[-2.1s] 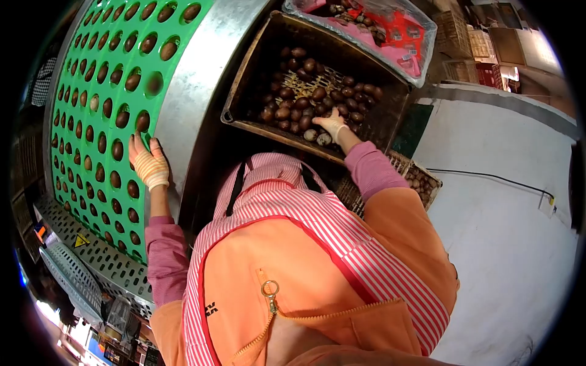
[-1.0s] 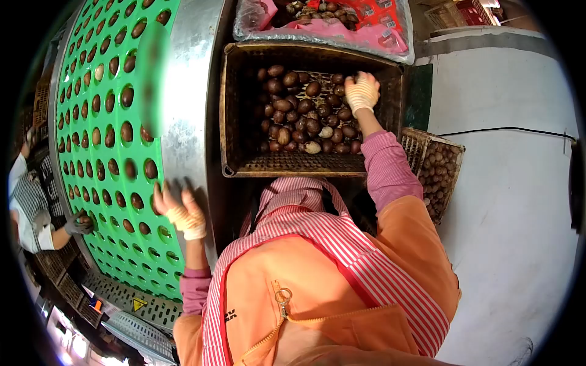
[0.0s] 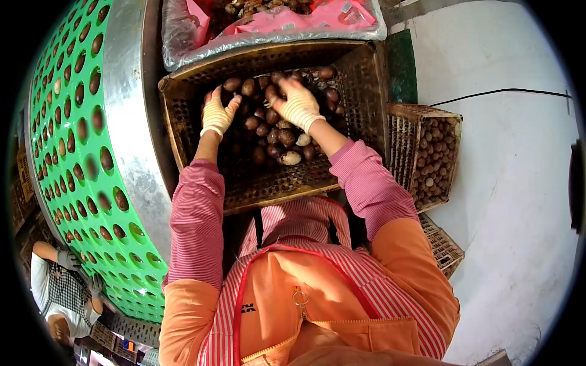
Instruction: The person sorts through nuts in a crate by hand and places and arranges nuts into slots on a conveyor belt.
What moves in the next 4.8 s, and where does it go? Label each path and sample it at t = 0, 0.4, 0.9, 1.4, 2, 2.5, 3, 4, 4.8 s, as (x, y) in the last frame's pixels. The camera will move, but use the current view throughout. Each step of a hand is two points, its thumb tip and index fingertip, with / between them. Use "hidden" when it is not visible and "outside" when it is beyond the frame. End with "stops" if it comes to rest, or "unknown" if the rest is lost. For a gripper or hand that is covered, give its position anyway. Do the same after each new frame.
handful of brown nuts: hidden (268, 96) (257, 90) (249, 92) (246, 93) (263, 134) (122, 256) hidden hidden
left hand: (239, 97)/(218, 82) (232, 83)/(211, 85) (211, 73)/(221, 81) (222, 75)/(236, 81) (246, 84)/(238, 77) (259, 116)/(250, 105) (112, 270)/(104, 240) (110, 298)/(109, 288) (155, 266)/(141, 260)
right hand: (276, 97)/(283, 81) (303, 69)/(316, 67) (273, 57)/(283, 66) (254, 64)/(253, 80) (241, 70)/(240, 85) (253, 99)/(257, 109) (98, 255)/(106, 241) (90, 253)/(85, 248) (137, 140)/(141, 122)

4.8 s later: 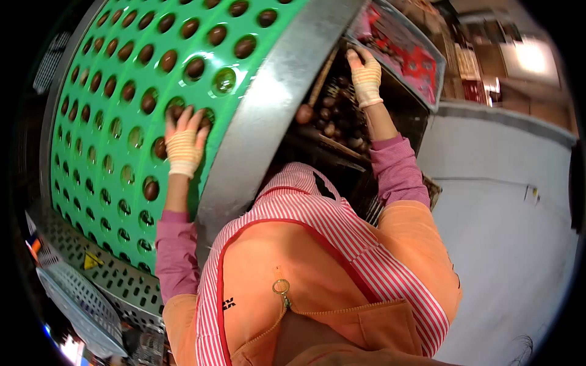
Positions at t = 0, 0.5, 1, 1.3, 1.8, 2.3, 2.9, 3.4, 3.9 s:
handful of brown nuts: hidden hidden (344, 114) (344, 114) (347, 114) (351, 114) (357, 110) (379, 91) (147, 189)
left hand: (205, 129)/(201, 109) (313, 96)/(314, 73) (309, 117)/(319, 96) (337, 105)/(335, 89) (347, 92)/(333, 89) (358, 114)/(344, 92) (367, 121)/(357, 98) (383, 107)/(376, 72) (158, 199)/(126, 172)
right hand: (349, 52)/(350, 48) (382, 113)/(378, 115) (374, 111)/(373, 113) (367, 114)/(364, 117) (366, 108)/(358, 115) (366, 106)/(350, 114) (363, 99)/(347, 102) (383, 72)/(364, 72) (126, 176)/(134, 180)

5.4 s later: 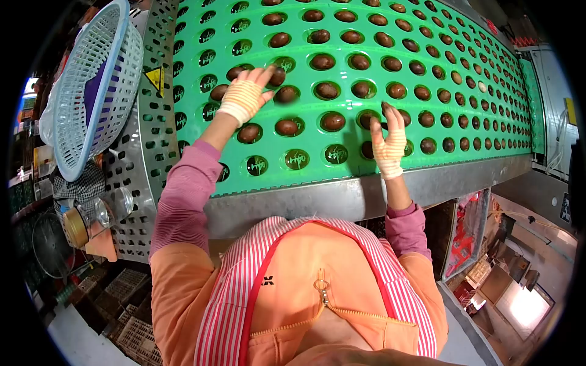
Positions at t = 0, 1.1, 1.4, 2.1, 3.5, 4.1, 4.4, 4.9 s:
small handful of dark nuts: hidden hidden hidden hidden (406, 235) (432, 193) (397, 147) (248, 179)
left hand: (269, 93)/(272, 68) (332, 171)/(336, 149) (290, 112)/(297, 88) (280, 73)/(291, 62) (318, 194)/(314, 176) (317, 196)/(313, 179) (283, 212)/(267, 198) (238, 209)/(225, 195)
right hand: (374, 120)/(385, 104) (376, 176)/(381, 169) (375, 175)/(381, 168) (376, 178)/(383, 173) (402, 235)/(411, 232) (422, 202)/(431, 181) (385, 160)/(393, 138) (242, 183)/(233, 156)

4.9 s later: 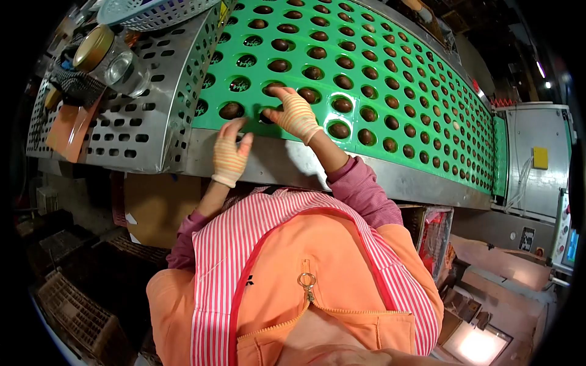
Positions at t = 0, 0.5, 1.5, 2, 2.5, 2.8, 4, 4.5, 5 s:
brown oval nut: hidden hidden hidden hidden hidden (378, 242) (362, 164) (257, 54) (265, 26)
left hand: (251, 136)/(244, 118) (240, 91)/(238, 74) (262, 129)/(261, 111) (250, 121)/(250, 106) (237, 112)/(240, 97) (246, 118)/(245, 101) (371, 169)/(365, 156) (258, 61)/(256, 45) (262, 45)/(269, 32)
right hand: (264, 115)/(267, 89) (355, 109)/(358, 103) (366, 125)/(365, 126) (365, 88)/(368, 86) (426, 233)/(427, 233) (372, 243)/(380, 238) (359, 179)/(372, 159) (361, 158)/(375, 149) (366, 158)/(380, 151)

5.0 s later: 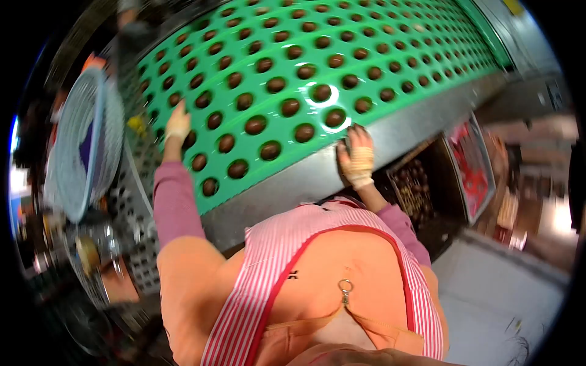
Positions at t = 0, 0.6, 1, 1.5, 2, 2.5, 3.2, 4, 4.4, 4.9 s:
handful of brown nuts with one pale nut: hidden hidden hidden (367, 244) (359, 243) (363, 250) (370, 259) (394, 263) (399, 278) (175, 247)
left hand: (187, 115)/(183, 99) (312, 157)/(309, 130) (284, 204)/(280, 185) (347, 248)/(352, 238) (350, 213)/(339, 197) (357, 223)/(356, 216) (372, 268)/(372, 239) (394, 269)/(406, 240) (396, 292)/(416, 240) (166, 256)/(159, 216)
right hand: (341, 143)/(349, 127) (329, 180)/(342, 163) (408, 245)/(417, 245) (391, 251)/(397, 247) (383, 253)/(382, 246) (387, 259)/(378, 257) (389, 250)/(372, 244) (413, 257)/(397, 251) (426, 263)/(401, 253) (165, 231)/(169, 224)

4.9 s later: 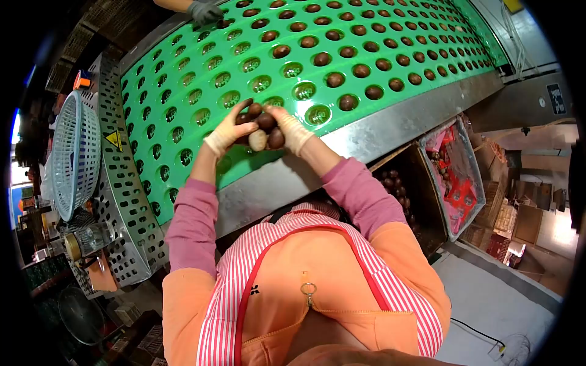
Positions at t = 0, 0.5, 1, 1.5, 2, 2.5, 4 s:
handful of brown nuts with one pale nut: (260, 126) (233, 112) hidden hidden hidden hidden hidden
left hand: (256, 125)/(252, 101) (225, 99)/(222, 92) (230, 75)/(229, 60) (265, 144)/(265, 126) (255, 133)/(244, 125) (314, 148)/(315, 130) (407, 192)/(399, 182)
right hand: (267, 106)/(260, 109) (246, 80)/(249, 65) (268, 62)/(266, 46) (303, 109)/(305, 100) (404, 182)/(406, 179) (411, 221)/(411, 224) (412, 192)/(400, 189)

